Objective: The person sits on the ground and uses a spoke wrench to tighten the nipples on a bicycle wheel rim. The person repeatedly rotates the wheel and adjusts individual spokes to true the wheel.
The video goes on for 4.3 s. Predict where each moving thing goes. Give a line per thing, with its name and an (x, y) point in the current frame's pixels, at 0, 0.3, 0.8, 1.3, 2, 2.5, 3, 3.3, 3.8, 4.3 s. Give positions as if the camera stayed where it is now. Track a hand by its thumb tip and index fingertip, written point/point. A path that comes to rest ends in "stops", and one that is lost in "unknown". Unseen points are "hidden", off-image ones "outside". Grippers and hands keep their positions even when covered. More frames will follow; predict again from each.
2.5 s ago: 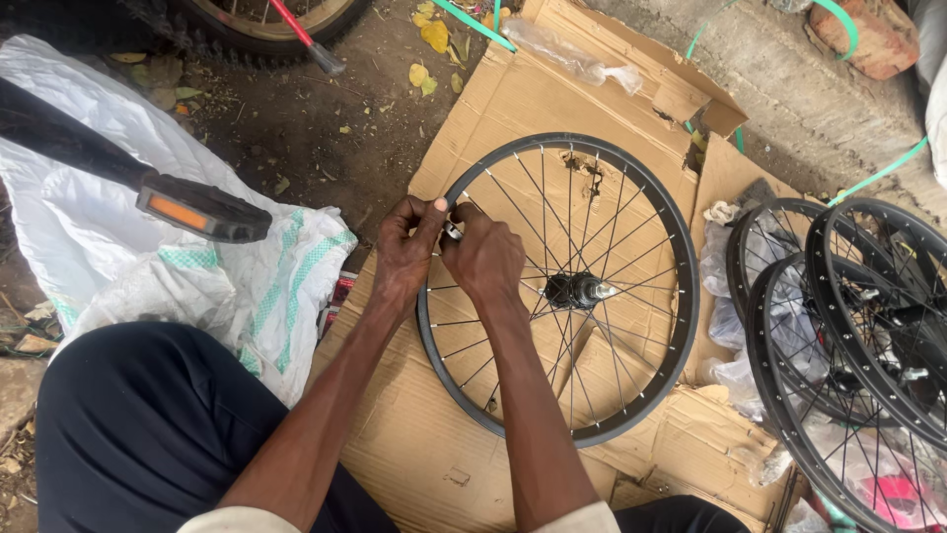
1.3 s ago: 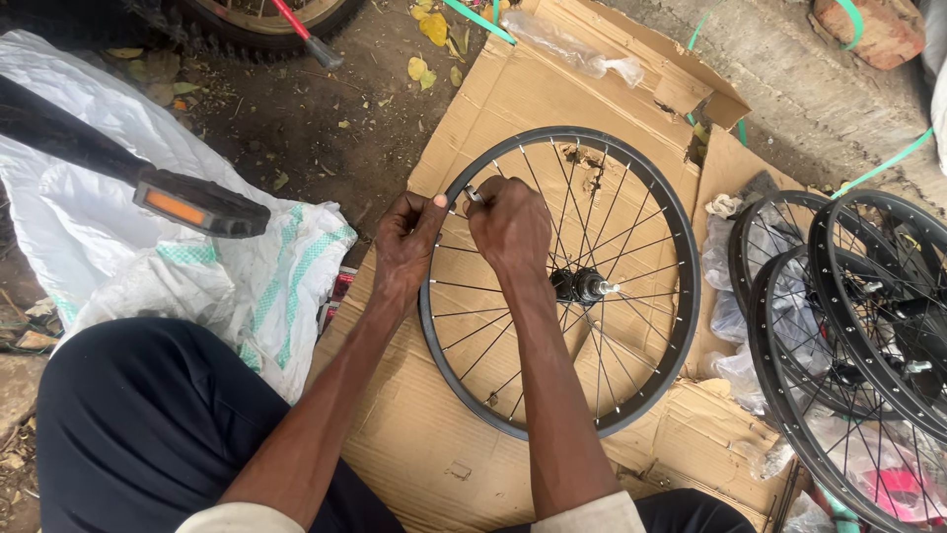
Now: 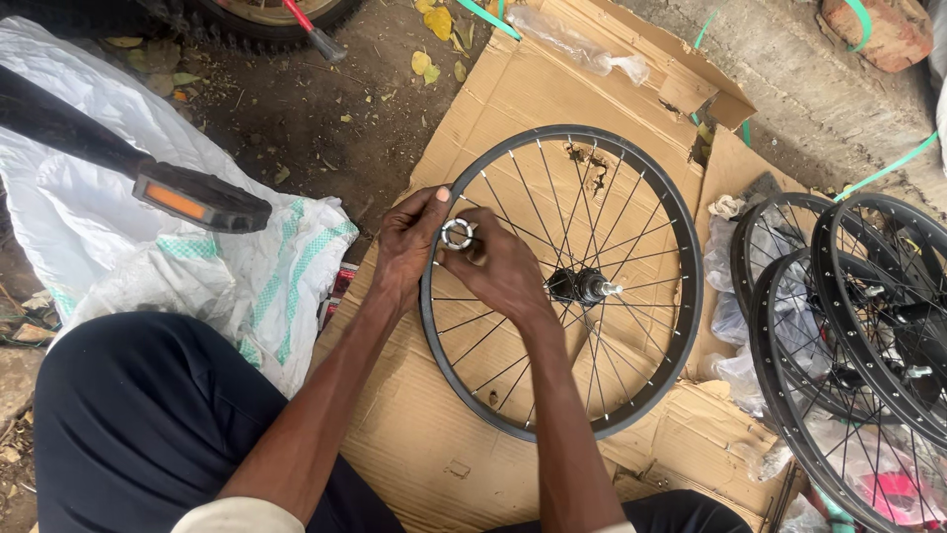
round silver spoke wrench: (457, 234) (453, 238) (457, 232) (456, 235) (456, 229) (453, 232) (454, 270) (452, 256) (469, 213) (467, 214)
right hand: (448, 262)/(467, 236) (452, 244)/(474, 235) (457, 246)/(459, 223) (444, 244)/(461, 236) (448, 239)/(455, 225) (444, 246)/(460, 238) (450, 284)/(458, 257) (459, 253)/(469, 250) (475, 230)/(486, 223) (466, 224)/(485, 223)

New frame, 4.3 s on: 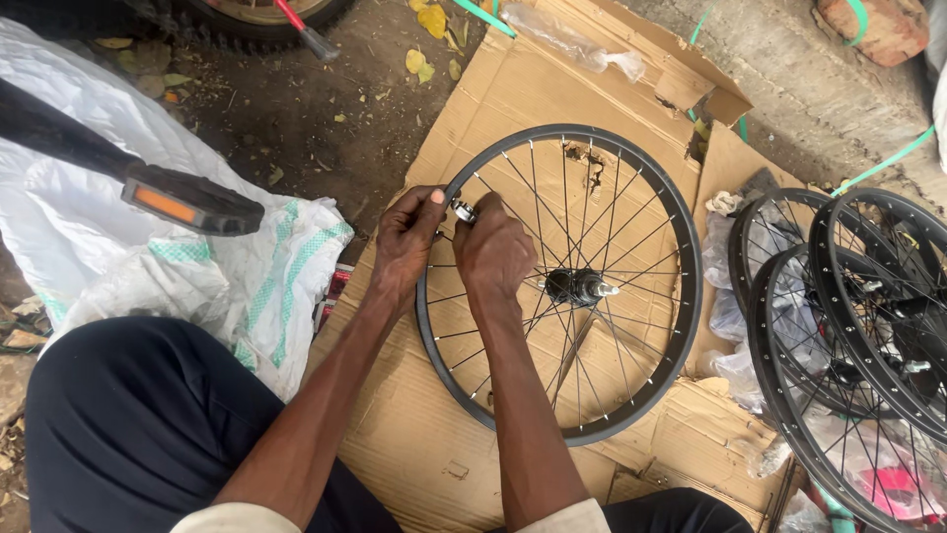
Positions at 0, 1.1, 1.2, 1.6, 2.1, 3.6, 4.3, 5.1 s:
round silver spoke wrench: (463, 213) (461, 210) (469, 209) (466, 214) (478, 196) (456, 242) stops
right hand: (463, 223)/(482, 222) (453, 200)/(466, 213) (459, 223)/(478, 224) (454, 218)/(477, 214) (467, 196)/(491, 194) (452, 248)/(477, 220) (444, 247)/(461, 223) (454, 255)/(471, 224)

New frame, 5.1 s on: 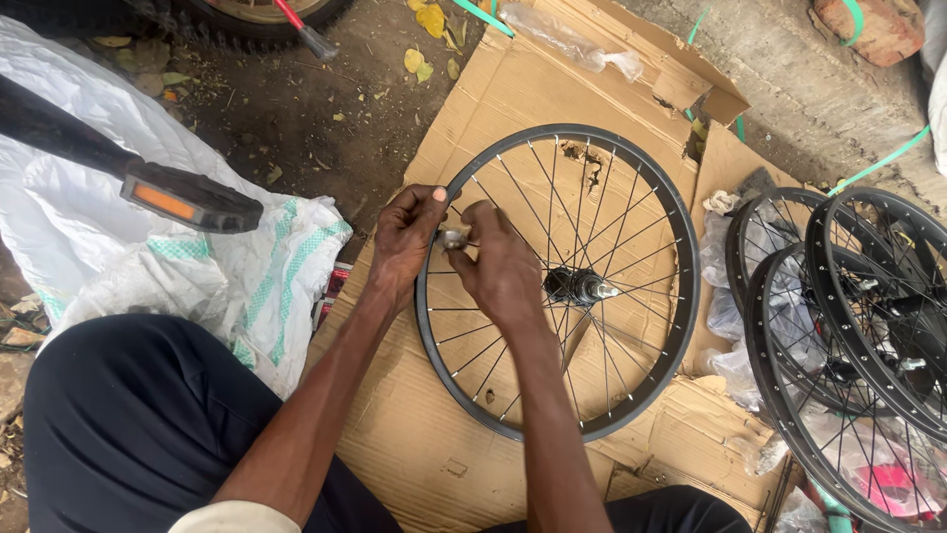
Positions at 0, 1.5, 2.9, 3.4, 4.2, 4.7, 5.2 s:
round silver spoke wrench: (453, 238) (445, 241) (461, 217) stops
right hand: (453, 254)/(471, 223) (452, 245)/(464, 235) (454, 227)/(464, 217) stops

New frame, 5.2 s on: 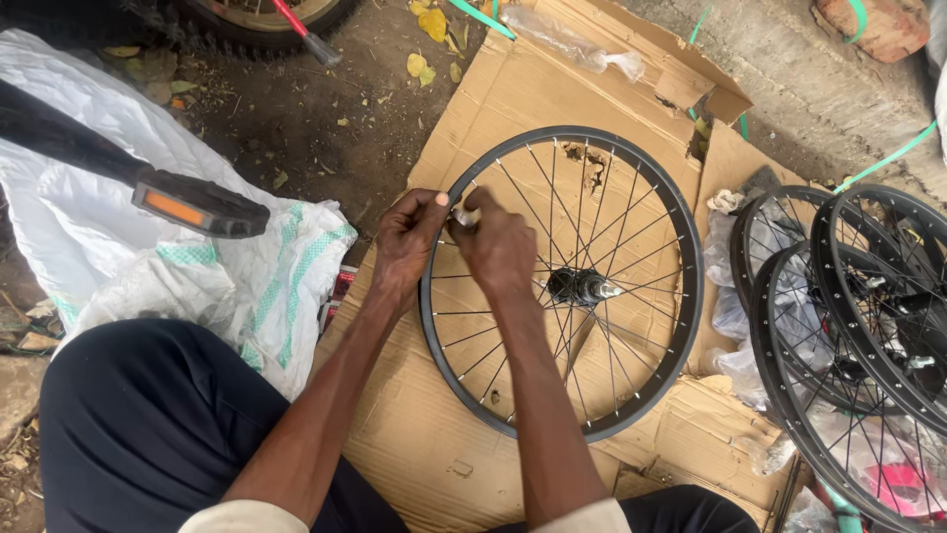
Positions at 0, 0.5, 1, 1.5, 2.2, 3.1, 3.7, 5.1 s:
black spoked bicycle wheel: (565, 284) (564, 285) (565, 286) (563, 285) (566, 285) (565, 284) (578, 186) (611, 228)
round silver spoke wrench: (465, 216) (466, 218) (465, 220) (461, 219) (507, 186) (502, 217) (692, 228) (806, 259)
left hand: (446, 196)/(449, 211) (445, 197)/(451, 210) (446, 195)/(449, 215) (445, 196)/(446, 217) (443, 191)/(453, 201) (435, 200)/(459, 218) (595, 270)/(562, 109) (703, 346)/(636, 148)
right hand: (454, 229)/(470, 216) (453, 230)/(471, 215) (454, 225)/(466, 217) (457, 235)/(473, 216) (499, 197)/(512, 192) (485, 230)/(510, 199) (706, 221)/(713, 220) (869, 255)/(880, 280)

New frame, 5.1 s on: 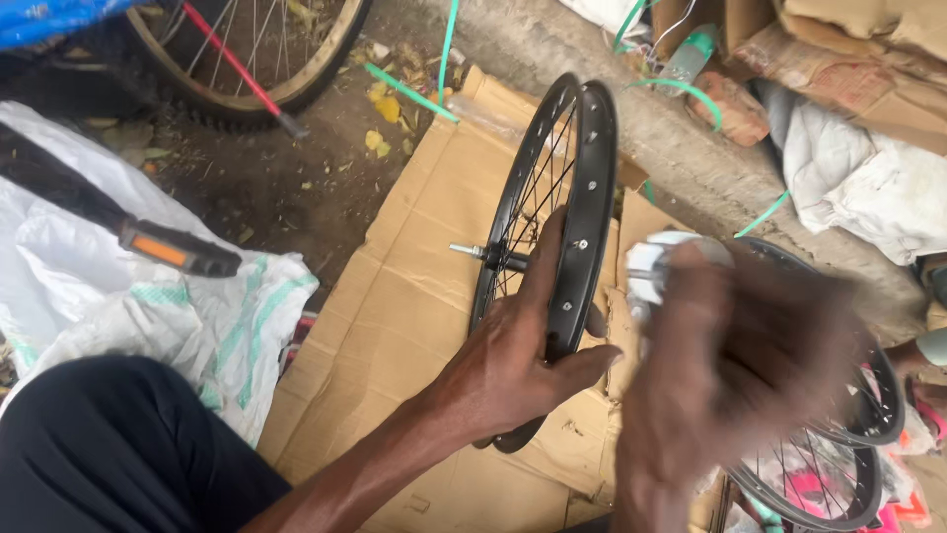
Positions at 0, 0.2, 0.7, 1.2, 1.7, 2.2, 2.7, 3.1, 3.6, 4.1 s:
black spoked bicycle wheel: (536, 261) (539, 260) (536, 247) (451, 225) (443, 281) (449, 274) (455, 276) (492, 284) (491, 301) (492, 305)
round silver spoke wrench: (669, 272) (651, 274) (618, 276) (593, 278) (459, 280) (440, 281) (513, 324) (524, 324) (418, 280) (393, 270)
left hand: (614, 352)/(550, 199) (614, 383)/(554, 206) (593, 359)/(541, 190) (464, 251)/(440, 183) (359, 257)/(362, 208) (342, 228)/(331, 217) (366, 232)/(362, 223) (366, 234)/(374, 256) (358, 239)/(355, 280) (365, 248)/(369, 279)
right hand: (705, 266)/(716, 284) (648, 240)/(664, 255) (600, 240)/(614, 261) (613, 280)/(598, 277) (446, 296)/(473, 254) (424, 296)/(445, 261) (501, 332)/(524, 315) (505, 324)/(538, 309) (399, 287)/(421, 275) (382, 280)/(399, 263)

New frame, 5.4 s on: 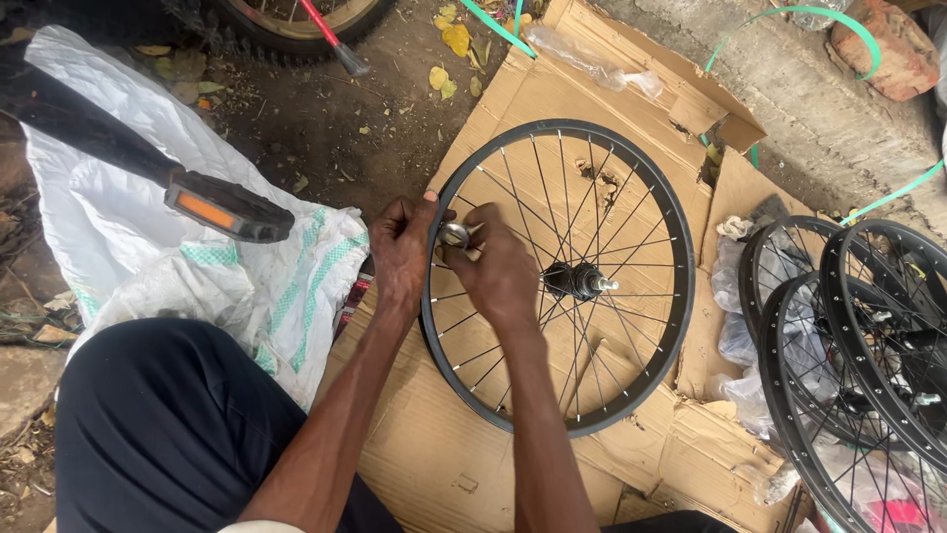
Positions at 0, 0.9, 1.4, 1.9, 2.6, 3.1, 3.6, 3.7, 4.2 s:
left hand: (429, 194)/(416, 236) (427, 198)/(413, 237) (427, 202)/(417, 238) (427, 196)/(415, 239) (427, 193)/(413, 237) (434, 187)/(442, 211) (437, 193)/(437, 225) stops
right hand: (442, 238)/(462, 218) (448, 254)/(466, 233) (442, 253)/(460, 232) (454, 248)/(469, 245) (443, 254)/(460, 240) (452, 257)/(473, 232) (450, 231)/(456, 198) (451, 233)/(460, 223) (450, 236)/(464, 214)

